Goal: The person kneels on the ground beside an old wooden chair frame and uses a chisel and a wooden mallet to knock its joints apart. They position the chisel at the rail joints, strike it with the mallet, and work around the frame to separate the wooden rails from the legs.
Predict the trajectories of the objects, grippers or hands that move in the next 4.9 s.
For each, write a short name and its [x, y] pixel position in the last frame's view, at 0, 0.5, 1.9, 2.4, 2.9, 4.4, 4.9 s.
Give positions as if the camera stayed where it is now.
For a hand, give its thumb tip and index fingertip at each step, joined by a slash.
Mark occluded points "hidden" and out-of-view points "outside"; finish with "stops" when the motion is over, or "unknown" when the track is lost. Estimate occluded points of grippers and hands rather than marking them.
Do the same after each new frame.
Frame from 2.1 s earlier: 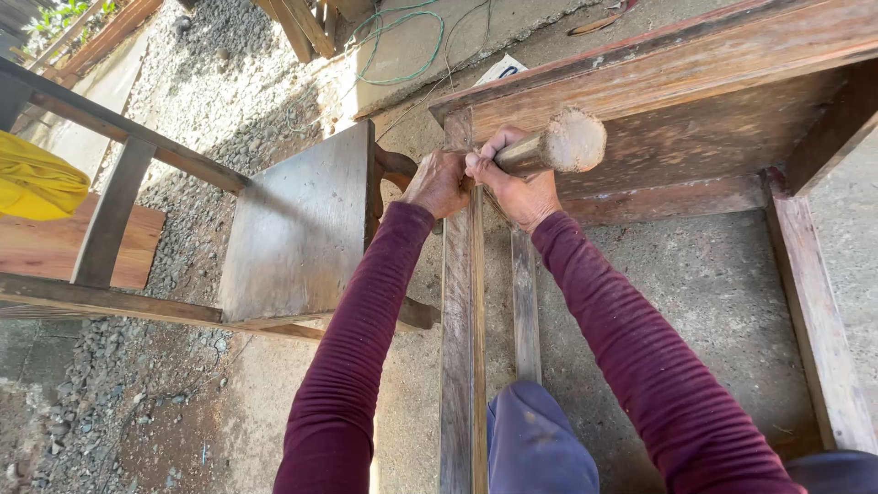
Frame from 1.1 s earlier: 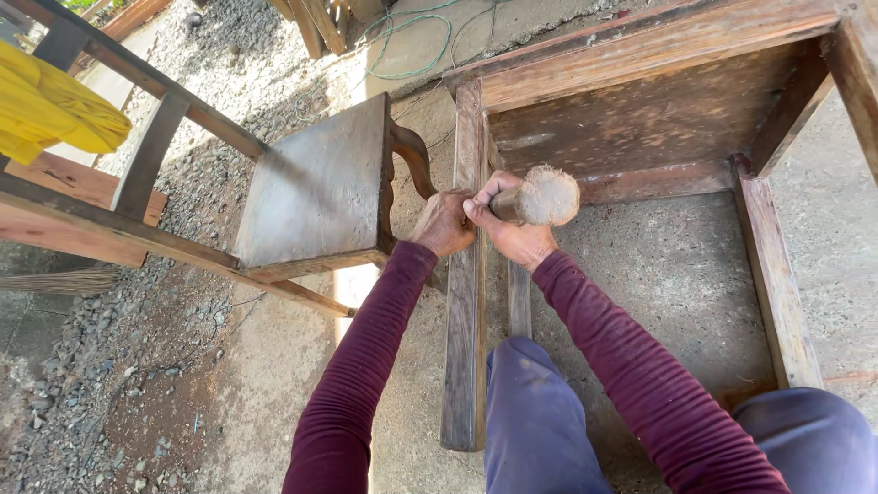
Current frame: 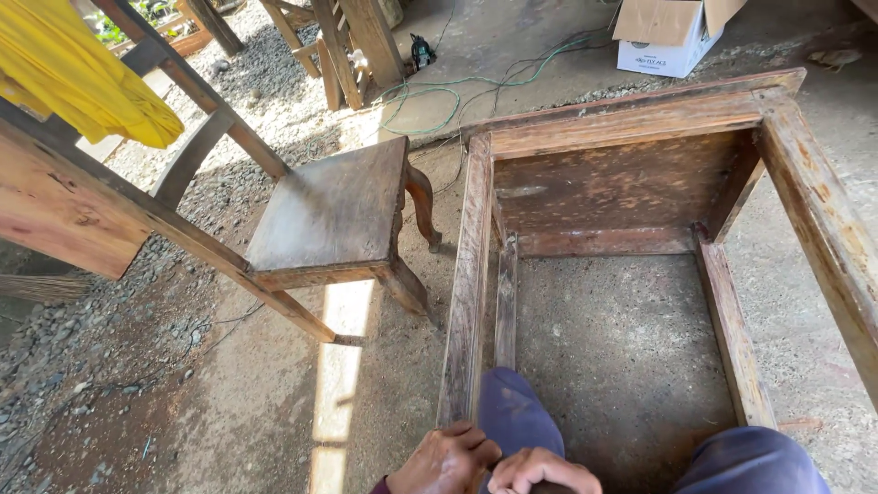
wide chisel with wooden handle: [542, 490] [596, 265] [575, 179] [578, 220] [572, 187] outside [631, 314]
left hand: [481, 467]/[487, 455] [489, 293]/[492, 287] [471, 242]/[453, 214] [476, 242]/[456, 212] [476, 241]/[457, 212] [503, 265]/[506, 225] [490, 344]/[500, 309]
right hand: [511, 489]/[525, 487] [537, 383]/[541, 367] [514, 167]/[521, 164] [527, 206]/[518, 201] [514, 171]/[523, 168] outside [596, 312]/[609, 322]

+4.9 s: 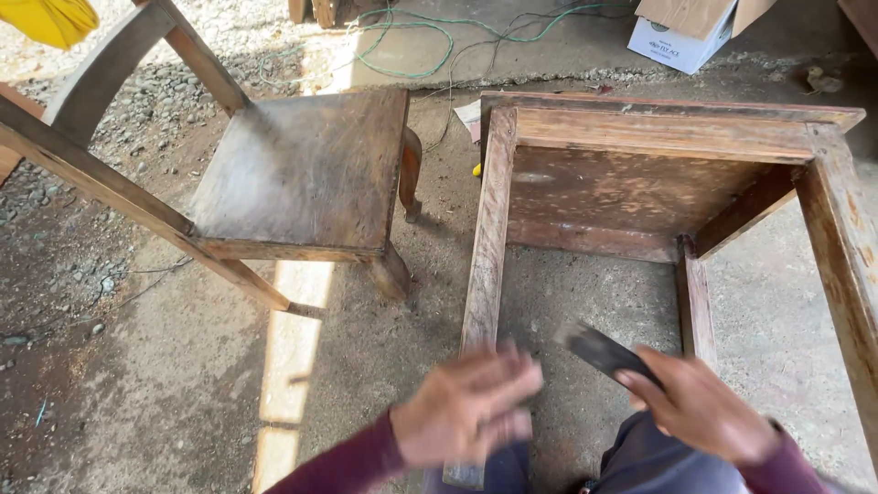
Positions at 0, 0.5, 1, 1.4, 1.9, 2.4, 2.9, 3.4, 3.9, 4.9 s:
wide chisel with wooden handle: [658, 387] [613, 356] [652, 240] [515, 127] [482, 74] [565, 48] [566, 53] [510, 90] [507, 91] [504, 99]
left hand: [525, 423]/[534, 377] [552, 264]/[532, 203] [543, 304]/[539, 295] [532, 238]/[539, 234] [490, 182]/[493, 180] [509, 191]/[518, 183] [519, 174]/[516, 150] [495, 145]/[490, 136] [496, 143]/[489, 132] [498, 165]/[494, 156]
right hand: [622, 378]/[630, 387] [562, 341]/[567, 347] [571, 261]/[577, 266] [572, 130]/[612, 100] [466, 101]/[465, 96] [564, 66]/[531, 59] [521, 56]/[536, 67] [468, 98]/[473, 104] [467, 96]/[476, 102] [461, 106]/[472, 120]

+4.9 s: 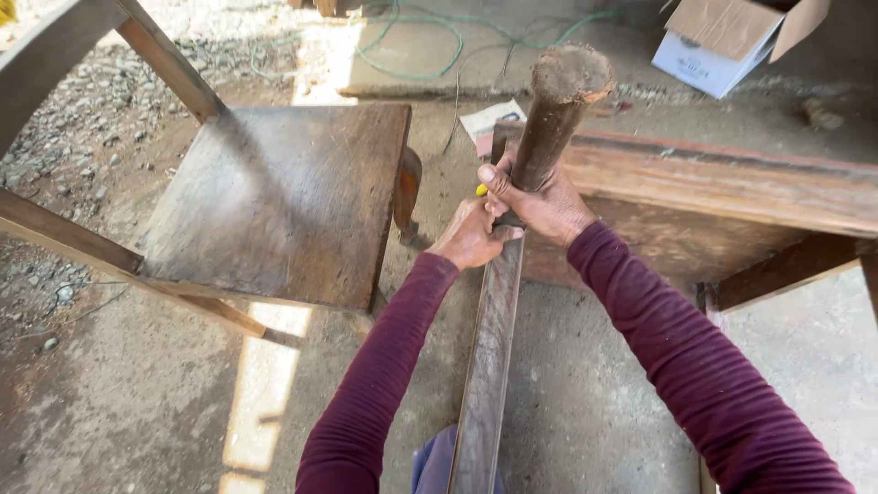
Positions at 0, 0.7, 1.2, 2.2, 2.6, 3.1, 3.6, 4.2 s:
wide chisel with wooden handle: [535, 158] [547, 153] [549, 174] [523, 271] [480, 309] [564, 190] [570, 156] [573, 172]
left hand: [518, 229]/[513, 216] [524, 208]/[517, 198] [521, 226]/[517, 215] [488, 296]/[504, 266] [481, 342]/[489, 299] [528, 223]/[525, 193] [527, 197]/[530, 173] [523, 221]/[520, 206]
right hand: [482, 173]/[494, 188] [499, 158]/[510, 168] [499, 181]/[509, 195] [475, 283]/[490, 290] [448, 342]/[459, 315] [518, 211]/[535, 205] [528, 158]/[545, 159] [528, 175]/[554, 176]

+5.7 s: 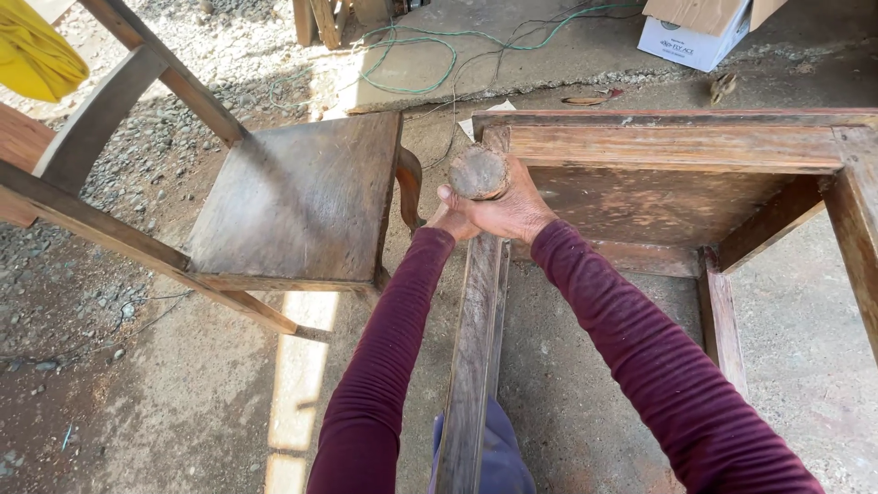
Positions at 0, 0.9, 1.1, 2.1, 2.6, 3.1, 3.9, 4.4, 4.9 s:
wide chisel with wooden handle: [477, 185] [430, 182] [412, 179] [410, 159] [417, 170] [391, 208] [379, 205] [376, 223] [352, 306]
left hand: [510, 211]/[508, 176] [452, 223]/[428, 164] [443, 215]/[412, 164] [445, 195]/[429, 150] [457, 204]/[459, 189] [445, 257]/[442, 243] [433, 228]/[438, 218] [438, 240]/[442, 232] [430, 283]/[433, 279]
right hand: [440, 196]/[457, 174] [369, 212]/[388, 198] [348, 211]/[368, 189] [350, 192]/[371, 178] [354, 204]/[372, 190] [333, 238]/[346, 222] [483, 319]/[492, 306] [464, 322]/[453, 330] [464, 322]/[454, 327]

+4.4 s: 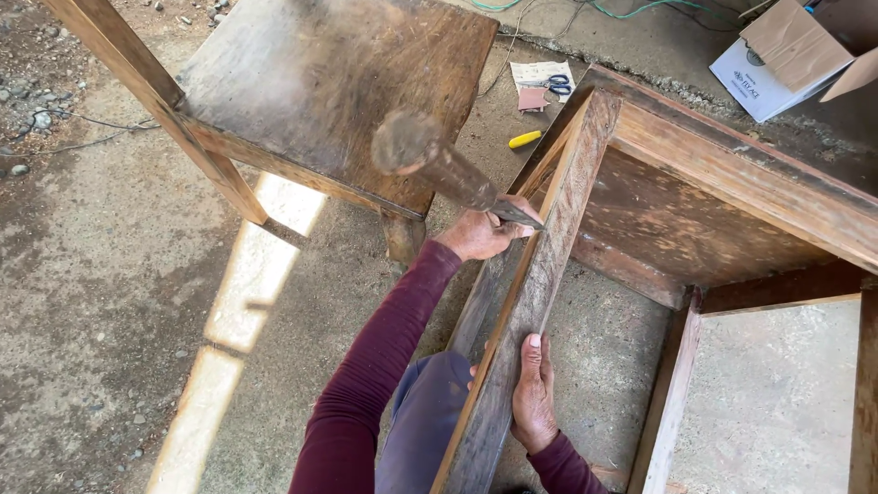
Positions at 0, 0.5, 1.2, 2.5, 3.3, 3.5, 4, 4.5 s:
wide chisel with wooden handle: [464, 181] [406, 267] [426, 212] [389, 249] [499, 196] [493, 218] [478, 234] [487, 216]
left hand: [526, 231]/[538, 225] [508, 278]/[515, 276] [526, 228]/[532, 221] [490, 266]/[502, 261] [505, 235]/[511, 227] [479, 221]/[490, 214] [489, 204]/[518, 210] [489, 218]/[513, 215]
right hand: [538, 338]/[506, 333] [537, 337]/[509, 331] [535, 339]/[503, 335] [534, 338]/[506, 328] [533, 336]/[522, 313] stops

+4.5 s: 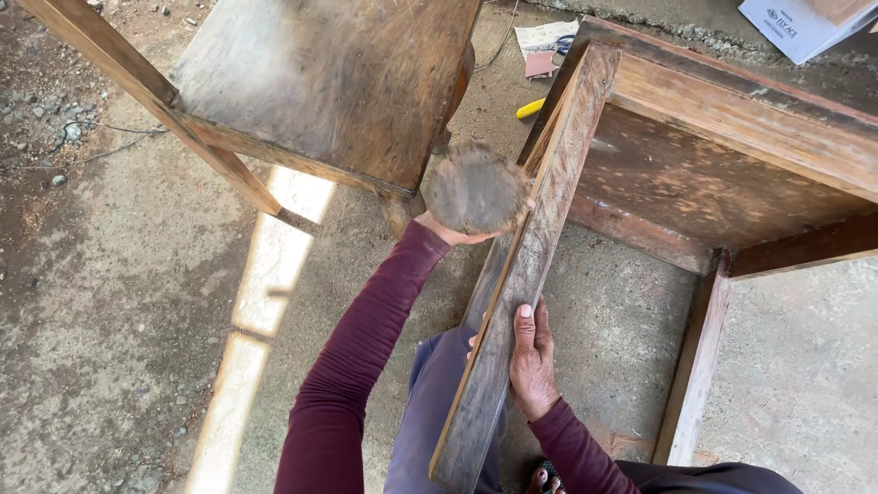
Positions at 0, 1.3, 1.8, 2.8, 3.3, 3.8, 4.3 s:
wide chisel with wooden handle: [480, 192] [473, 252] [469, 202] [311, 363] [326, 312] [240, 476] [329, 297]
left hand: [482, 194]/[507, 189] [518, 234]/[533, 225] [501, 244]/[517, 230] [407, 281]/[414, 295] [433, 305]/[437, 306] [410, 381]/[423, 378] [339, 304]/[358, 295]
right hand: [527, 309]/[519, 285] [528, 307]/[515, 291] [482, 247]/[522, 144] [329, 357]/[326, 344] [340, 330]/[341, 310] [279, 437]/[277, 435] [332, 317]/[336, 299]

